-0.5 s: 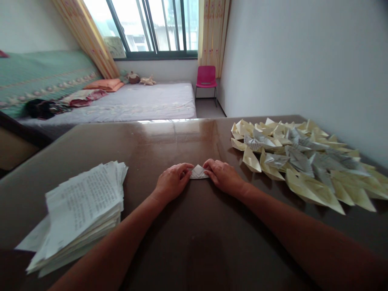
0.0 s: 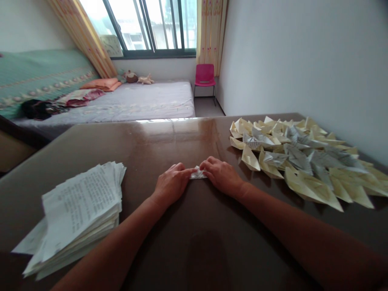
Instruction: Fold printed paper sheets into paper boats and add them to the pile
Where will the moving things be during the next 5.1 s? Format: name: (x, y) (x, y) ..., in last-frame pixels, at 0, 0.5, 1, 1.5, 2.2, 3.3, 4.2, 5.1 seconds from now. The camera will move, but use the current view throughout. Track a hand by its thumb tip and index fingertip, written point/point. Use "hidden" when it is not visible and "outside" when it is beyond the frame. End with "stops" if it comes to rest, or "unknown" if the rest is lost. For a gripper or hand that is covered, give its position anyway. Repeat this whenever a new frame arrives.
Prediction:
left hand: (192, 175)/(197, 170) (190, 181)/(200, 173) (186, 183)/(191, 178) (191, 179)/(196, 173) (195, 177)/(198, 172) (192, 179)/(195, 172) (192, 184)/(193, 187) (196, 191)/(200, 192)
right hand: (205, 173)/(203, 171) (210, 181)/(205, 176) (214, 187)/(211, 189) (201, 179)/(200, 169) (204, 175)/(202, 171) (205, 179)/(197, 169) (208, 183)/(201, 183) (203, 179)/(202, 181)

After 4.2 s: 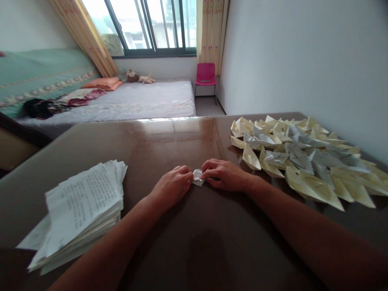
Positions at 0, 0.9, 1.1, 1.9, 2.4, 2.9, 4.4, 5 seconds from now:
small folded printed paper boat: (198, 177) (199, 176) (197, 175) (198, 178) (198, 174) (199, 172) (198, 168) (198, 174)
left hand: (192, 182)/(193, 186) (197, 190)/(201, 191) (196, 193)/(200, 191) (197, 184)/(197, 168) (194, 175)/(194, 170) (194, 172)/(195, 171) (190, 170)/(185, 173) (196, 178)/(188, 181)
right hand: (208, 182)/(201, 181) (204, 178)/(202, 180) (204, 180)/(204, 181) (201, 180)/(199, 170) (200, 174)/(199, 170) (203, 169)/(200, 173) (210, 163)/(210, 162) (204, 176)/(203, 176)

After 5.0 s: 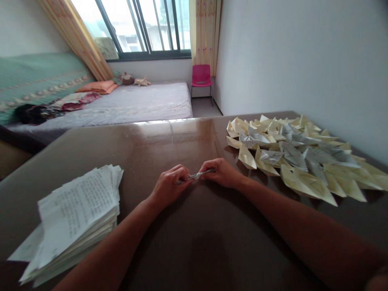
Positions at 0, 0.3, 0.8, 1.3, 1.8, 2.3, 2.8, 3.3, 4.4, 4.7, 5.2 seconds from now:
small folded printed paper boat: (195, 176) (195, 176) (195, 176) (197, 171) (197, 173) (198, 179) (201, 178) (203, 178) (320, 120) hidden hidden
left hand: (193, 180)/(185, 184) (195, 181)/(190, 176) (190, 177)/(190, 176) (186, 179)/(186, 172) (189, 180)/(194, 182) (191, 182)/(196, 184) (193, 183)/(198, 186) (195, 184)/(199, 183) (196, 177)/(194, 172) (195, 176)/(194, 172) (183, 190)/(188, 183)
right hand: (201, 178)/(200, 177) (201, 179)/(200, 178) (205, 175)/(204, 175) (209, 176)/(206, 165) (205, 172)/(204, 168) (200, 184)/(199, 181) (205, 179)/(205, 178) (204, 179)/(205, 177) (323, 123)/(327, 123) (319, 124)/(321, 119) (251, 199)/(259, 199)

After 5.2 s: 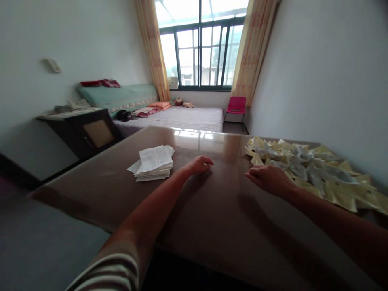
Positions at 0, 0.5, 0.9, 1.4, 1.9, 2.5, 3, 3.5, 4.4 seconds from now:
white printed paper sheet: (155, 158) (155, 158) (153, 155) (174, 155) (207, 179) (208, 174) (208, 177) (208, 177) (208, 173)
left hand: (208, 165)/(211, 163) (167, 166)/(168, 159) (163, 160)/(164, 161) (177, 157)/(178, 158) (201, 202)/(207, 187) (199, 171)/(195, 155) (200, 176)/(203, 175) (199, 174)/(202, 173) (208, 189)/(212, 184)
right hand: (249, 173)/(256, 179) (200, 179)/(209, 184) (196, 177)/(199, 182) (201, 171)/(201, 157) (222, 187)/(217, 188) (219, 173)/(219, 163) (219, 176)/(215, 174) (220, 175)/(216, 173) (218, 184)/(213, 185)

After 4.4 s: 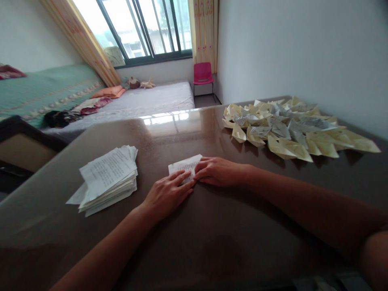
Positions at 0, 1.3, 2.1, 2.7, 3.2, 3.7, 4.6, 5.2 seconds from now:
white printed paper sheet: (186, 168) (192, 177) (188, 174) (189, 172) (191, 171) (191, 171) (194, 172) (197, 171)
left hand: (191, 191)/(195, 181) (183, 186)/(187, 183) (174, 193)/(184, 189) (185, 194)/(190, 178) (192, 204)/(197, 180) (185, 194)/(191, 184) (187, 186)/(185, 162) (185, 187)/(191, 171)
right hand: (201, 180)/(196, 183) (202, 192)/(196, 189) (198, 167)/(207, 169) (198, 167)/(205, 168) (199, 165)/(197, 158) (199, 175)/(200, 175) (199, 170)/(198, 155) (200, 156)/(202, 158)

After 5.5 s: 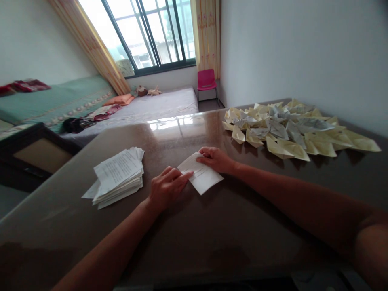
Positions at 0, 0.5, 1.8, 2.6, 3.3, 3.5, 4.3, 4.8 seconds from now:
white printed paper sheet: (201, 172) (192, 168) (189, 170) (191, 170) (188, 167) (189, 174) (194, 171) (194, 169)
left hand: (186, 181)/(193, 173) (189, 181)/(192, 177) (185, 188)/(194, 181) (187, 189)/(196, 182) (179, 181)/(186, 175) (187, 190)/(191, 187) (189, 176)/(186, 179) (188, 175)/(186, 178)
right hand: (197, 160)/(199, 160) (203, 190)/(197, 177) (199, 173)/(208, 173) (210, 181)/(210, 182) (204, 167)/(205, 168) (204, 168)/(201, 171) (202, 179)/(200, 183) (202, 180)/(195, 178)

